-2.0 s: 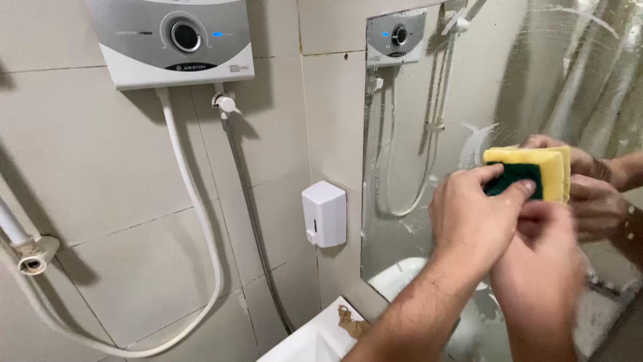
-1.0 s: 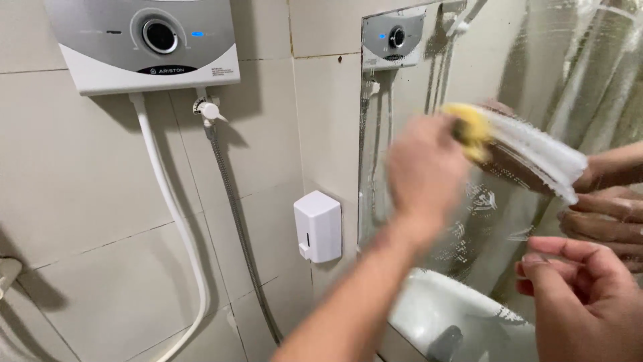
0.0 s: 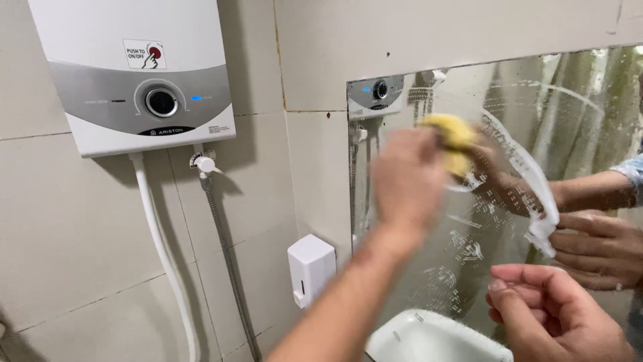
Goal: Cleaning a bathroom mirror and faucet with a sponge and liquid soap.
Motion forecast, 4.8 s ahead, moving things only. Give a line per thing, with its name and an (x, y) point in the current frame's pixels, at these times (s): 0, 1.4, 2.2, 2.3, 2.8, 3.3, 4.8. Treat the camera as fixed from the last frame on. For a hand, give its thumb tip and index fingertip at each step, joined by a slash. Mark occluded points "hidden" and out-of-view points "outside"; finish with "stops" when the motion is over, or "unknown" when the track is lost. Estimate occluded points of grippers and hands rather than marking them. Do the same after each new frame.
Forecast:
yellow and green sponge: (448, 144) (494, 219) (410, 247) (451, 289) (480, 269) (412, 253) (390, 285)
left hand: (437, 150)/(437, 133) (464, 208)/(457, 204) (398, 245)/(393, 242) (439, 286)/(437, 275) (448, 265)/(448, 256) (391, 284)/(391, 264) outside/(301, 360)
right hand: (498, 288)/(502, 278) (504, 291)/(501, 280) (508, 307)/(505, 299) (500, 305)/(500, 296) (457, 297)/(464, 268) (410, 265)/(423, 255) (384, 293)/(384, 275)

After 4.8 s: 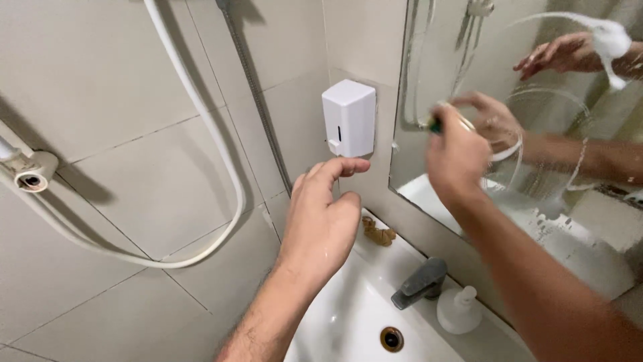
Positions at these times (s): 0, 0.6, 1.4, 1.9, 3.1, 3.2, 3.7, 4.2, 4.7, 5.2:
yellow and green sponge: (442, 123) (442, 201) (577, 246) (585, 281) (611, 238) (605, 207) (567, 145) (560, 166) (429, 157) (398, 150)
left hand: (347, 204)/(363, 171) (342, 218)/(356, 184) (418, 225)/(437, 197) (447, 239)/(468, 214) (437, 235)/(462, 209) (440, 232)/(464, 205) (395, 236)/(419, 201) (392, 233)/(410, 202) (346, 222)/(365, 191) (324, 226)/(342, 187)
right hand: (434, 131)/(437, 113) (436, 216)/(435, 215) (565, 258)/(562, 242) (567, 279)/(569, 269) (581, 243)/(584, 239) (584, 213)/(583, 203) (562, 141)/(563, 136) (555, 172)/(558, 156) (422, 166)/(414, 151) (393, 169)/(392, 168)

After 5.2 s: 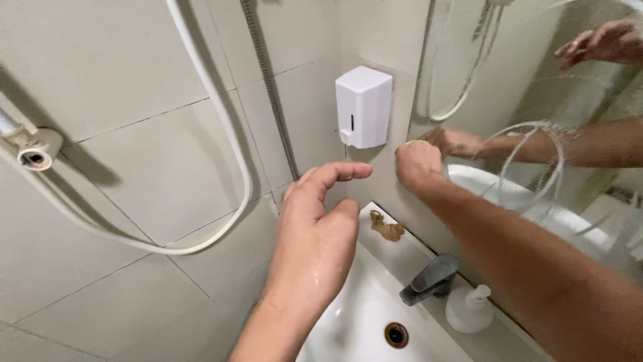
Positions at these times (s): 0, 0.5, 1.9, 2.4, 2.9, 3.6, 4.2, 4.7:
yellow and green sponge: (414, 143) hidden (452, 346) (431, 346) (410, 339) (402, 322) (397, 310) (394, 307)
dark grey faucet lever: (434, 273) (434, 273) (445, 263) (438, 263) stops
left hand: (346, 211)/(365, 173) (361, 214)/(381, 177) (442, 265)/(434, 276) (455, 280)/(441, 286) (416, 273)/(403, 275) (422, 263)/(427, 272) (382, 277)/(387, 275) (381, 284)/(383, 281)
right hand: (408, 162)/(407, 161) (428, 187)/(428, 183) (459, 339)/(453, 328) (449, 336)/(421, 340) (425, 316)/(391, 327) (396, 295)/(377, 303) (399, 291)/(388, 291) (399, 288)/(386, 288)

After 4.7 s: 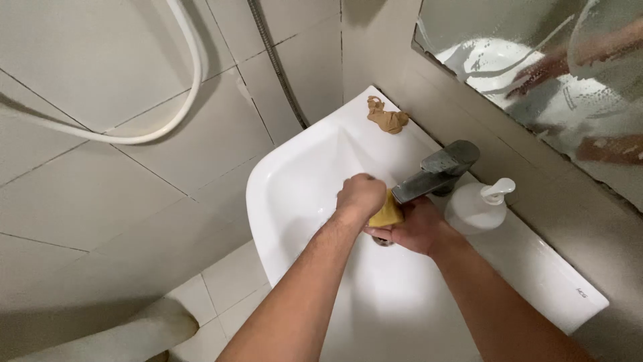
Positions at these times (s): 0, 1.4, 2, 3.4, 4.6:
yellow and green sponge: (387, 211) (388, 221) (386, 234) (387, 223) (386, 225)
left hand: (374, 186)/(377, 183) (379, 178)/(387, 168) (407, 146)/(405, 173) (424, 167)/(419, 173) (419, 175)/(414, 184)
right hand: (395, 190)/(380, 190) (389, 208)/(386, 207) (373, 198)/(385, 209) (378, 181)/(379, 196) (387, 193)/(392, 197)

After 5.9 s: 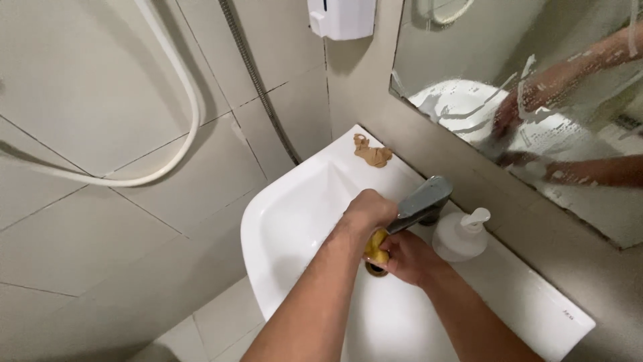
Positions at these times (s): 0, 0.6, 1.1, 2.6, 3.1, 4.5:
left hand: (396, 212)/(383, 216) (357, 146)/(346, 152) unknown
right hand: (379, 249)/(372, 243) (374, 237)/(371, 243) unknown

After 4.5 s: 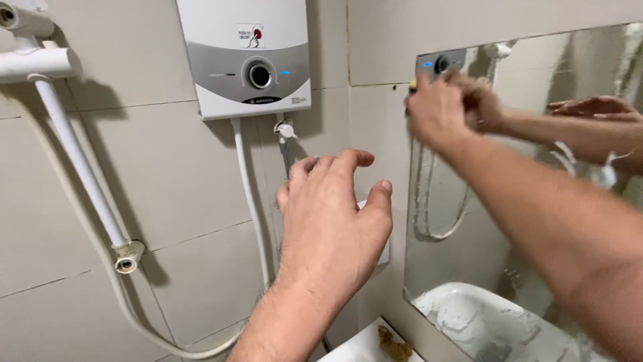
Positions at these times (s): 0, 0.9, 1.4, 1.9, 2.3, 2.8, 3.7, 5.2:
yellow and green sponge: (414, 88) (455, 86) (503, 64) outside outside outside (582, 131) (459, 120)
left hand: (380, 192)/(365, 159) (394, 199)/(378, 173) (418, 185)/(401, 159) (437, 177)/(419, 147) (446, 170)/(427, 147) (485, 177)/(466, 154) (606, 134)/(570, 130) (455, 123)/(449, 115)
right hand: (418, 112)/(411, 103) (460, 109)/(449, 89) (487, 107)/(493, 81) outside outside outside (600, 189)/(606, 172) (593, 192)/(586, 181)

